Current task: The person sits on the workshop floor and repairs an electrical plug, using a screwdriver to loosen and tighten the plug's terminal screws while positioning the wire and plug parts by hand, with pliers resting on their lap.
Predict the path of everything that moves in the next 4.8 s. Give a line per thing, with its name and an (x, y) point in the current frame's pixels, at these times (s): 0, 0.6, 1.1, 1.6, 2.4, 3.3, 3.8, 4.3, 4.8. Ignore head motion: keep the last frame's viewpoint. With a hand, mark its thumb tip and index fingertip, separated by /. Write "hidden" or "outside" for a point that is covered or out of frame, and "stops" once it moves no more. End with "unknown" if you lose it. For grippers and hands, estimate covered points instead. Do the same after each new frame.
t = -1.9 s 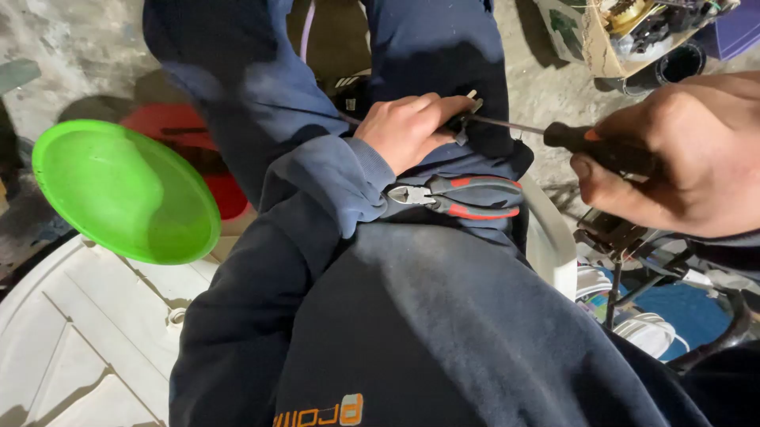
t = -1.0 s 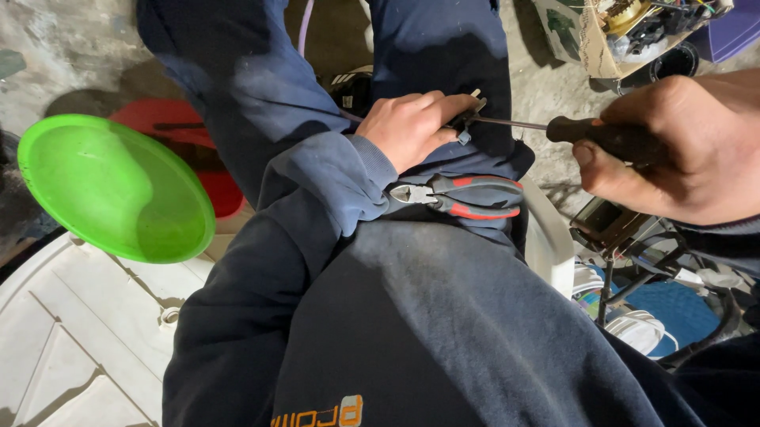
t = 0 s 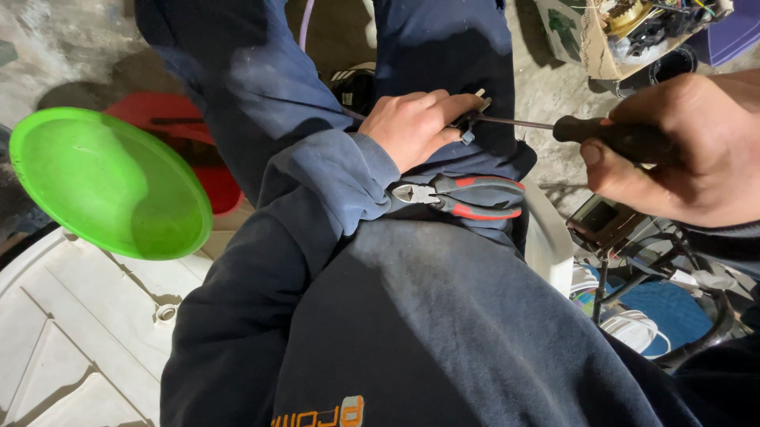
black-handled screwdriver: (569, 129) (569, 134) (536, 124) (527, 124) (535, 118) (512, 123) (565, 105) (546, 110) (573, 116)
electrical plug with purple cable: (469, 117) (471, 116) (472, 116) (473, 115) (475, 115) (475, 114) (490, 104) (491, 118) (502, 113)
left hand: (458, 136)/(479, 97) (457, 136)/(480, 95) (457, 134)/(478, 98) (457, 134)/(478, 97) (459, 132)/(479, 97) (465, 126)/(479, 92) (469, 111)/(486, 92) (477, 107)/(488, 96) (487, 115)/(501, 98)
right hand: (584, 169)/(621, 168) (583, 181)/(615, 179) (545, 137)/(568, 92) (535, 170)/(583, 114) (551, 158)/(565, 72) (580, 111)/(528, 78) (580, 125)/(615, 97) (623, 117)/(564, 93) (580, 136)/(590, 96)

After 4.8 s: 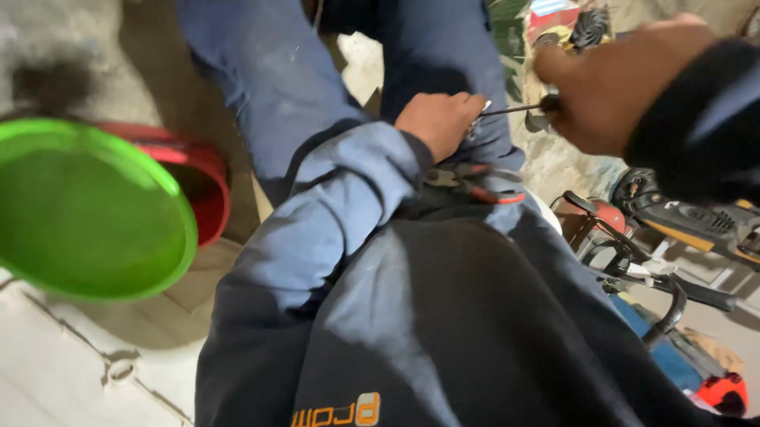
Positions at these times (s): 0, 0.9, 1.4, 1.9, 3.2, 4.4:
black-handled screwdriver: (546, 104) (521, 110) (552, 114) (565, 126) (533, 109) (528, 99)
electrical plug with purple cable: (476, 120) (479, 120) (482, 120) (474, 115) (488, 106) (494, 107)
left hand: (464, 121)/(475, 108) (467, 121)/(471, 112) (472, 124)/(479, 111) (464, 127)/(479, 101) (477, 118)/(479, 105) (483, 98)/(486, 94)
right hand: (554, 116)/(556, 91) (576, 131)/(545, 102) (612, 129)/(553, 113) (598, 154)/(567, 123) (554, 118)/(556, 105) (553, 121)/(543, 93)

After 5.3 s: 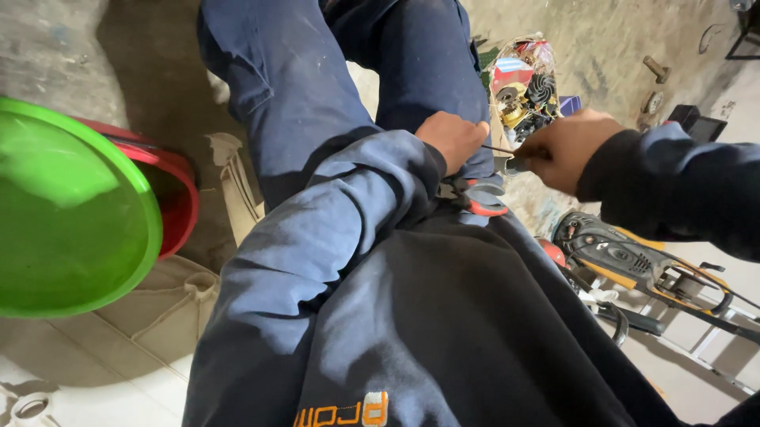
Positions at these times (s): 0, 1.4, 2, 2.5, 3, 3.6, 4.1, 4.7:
black-handled screwdriver: (520, 153) (534, 153) (523, 151) (522, 170) (514, 190) (501, 204) (498, 211) (528, 190)
electrical plug with purple cable: hidden hidden hidden hidden (461, 177) (463, 184) (463, 184) (455, 148)
left hand: (470, 141)/(473, 134) (474, 138)/(479, 128) (474, 143)/(479, 133) (460, 160)/(471, 152) (454, 174)/(461, 169) (448, 196)/(459, 189) (448, 194)/(459, 187) (440, 163)/(450, 137)
right hand: (532, 162)/(520, 155) (554, 173)/(534, 150) (543, 164)/(529, 153) (533, 195)/(530, 170) (513, 222)/(522, 196) (517, 231)/(508, 219) (510, 219)/(501, 215) (508, 201)/(518, 197)

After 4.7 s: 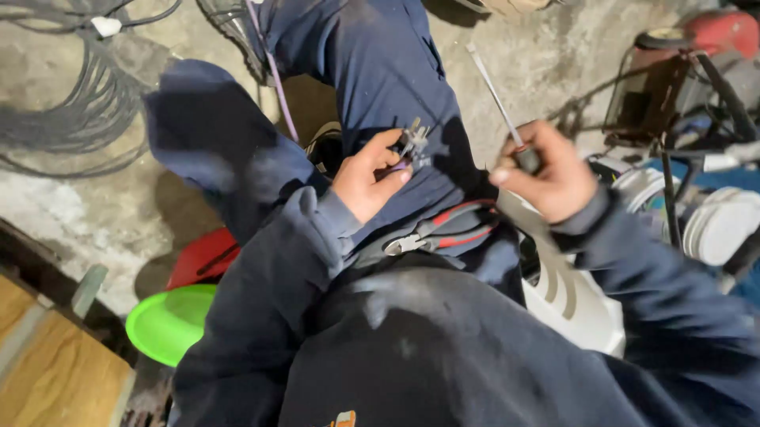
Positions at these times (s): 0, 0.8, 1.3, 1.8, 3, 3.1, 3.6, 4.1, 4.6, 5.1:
black-handled screwdriver: (518, 141) (376, 165) (253, 182) (235, 175) (206, 170) (202, 170) (105, 196) (233, 254) (278, 217) (242, 191)
electrical plug with purple cable: (413, 144) (349, 178) (247, 217) (233, 214) (207, 199) (204, 198) (135, 196) (238, 256) (274, 231) (244, 206)
left hand: (406, 175)/(401, 135) (356, 224)/(329, 164) (267, 244)/(251, 229) (244, 235)/(234, 235) (221, 225)/(228, 237) (220, 222)/(227, 233) (175, 205)/(183, 194) (251, 265)/(235, 251) (288, 254)/(269, 251) (261, 225)/(244, 227)
right hand: (496, 174)/(510, 158) (362, 192)/(358, 181) (251, 200)/(270, 209) (235, 192)/(246, 205) (208, 208)/(200, 189) (201, 205)/(195, 187) (112, 226)/(80, 202) (238, 278)/(210, 242) (277, 250)/(266, 223) (247, 228)/(234, 209)

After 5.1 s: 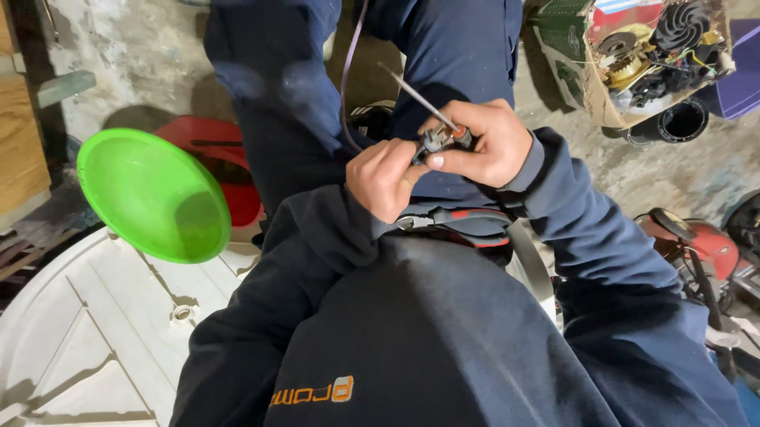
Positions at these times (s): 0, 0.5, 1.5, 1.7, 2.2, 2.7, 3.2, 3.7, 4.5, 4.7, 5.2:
black-handled screwdriver: (454, 128) (449, 114) (541, 267) (560, 256) (541, 255) (536, 290) (549, 217) (557, 186) outside outside outside
electrical plug with purple cable: (433, 140) (428, 123) (531, 238) (540, 240) (514, 230) (492, 243) (513, 203) (521, 174) outside outside (350, 10)
left hand: (424, 164)/(412, 157) (417, 145)/(414, 137) (521, 230)/(535, 215) (512, 224)/(529, 211) (495, 214)/(507, 215) (469, 239)/(487, 235) (487, 204)/(506, 201) (490, 180)/(496, 171) (353, 47)/(358, 36) (360, 40)/(364, 31) (359, 42)/(363, 32)
right hand: (430, 160)/(428, 136) (424, 146)/(428, 118) (520, 265)/(542, 235) (522, 257)/(557, 228) (513, 247)/(533, 225) (489, 257)/(501, 251) (510, 218)/(535, 186) (532, 184)/(537, 151) (341, 32)/outside (347, 21)/outside (365, 25)/(354, 6)

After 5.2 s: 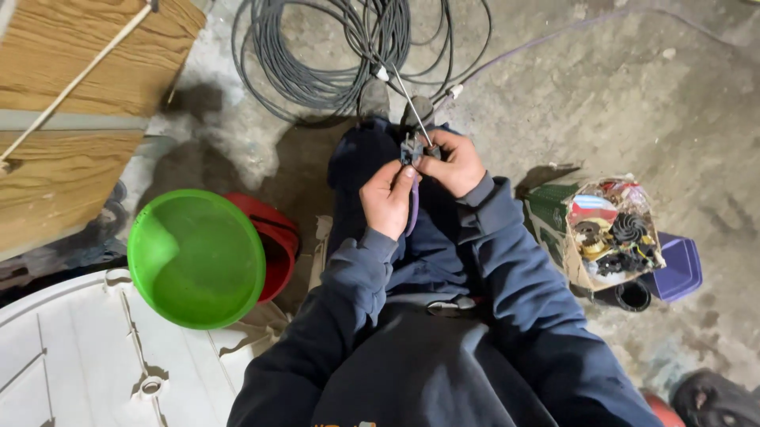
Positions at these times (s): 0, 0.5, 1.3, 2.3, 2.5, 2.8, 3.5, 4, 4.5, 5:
black-handled screwdriver: (429, 142) (443, 151) (465, 142) (470, 158) (476, 163) (485, 172) (489, 179) (519, 180) (507, 258) (478, 264)
electrical plug with purple cable: (411, 149) (425, 153) (441, 169) (447, 172) (455, 176) (465, 184) (470, 195) (498, 181) (470, 184) (470, 184)
small orange piece: hidden hidden hidden hidden hidden outside outside (159, 196) (444, 263) (453, 270)
left hand: (410, 169)/(413, 164) (422, 174)/(422, 165) (436, 179)/(442, 166) (367, 192)/(364, 174) (179, 161)/(165, 140) outside outside (150, 154)/(142, 142) (438, 264)/(442, 255) (451, 272)/(452, 265)
right hand: (418, 161)/(414, 149) (429, 165)/(427, 155) (448, 151)/(448, 147) (460, 161)/(453, 155) (468, 166)/(459, 162) (478, 173)/(469, 170) (482, 182)/(473, 177) (500, 190)/(504, 181) (489, 255)/(489, 252) (457, 275)/(459, 272)

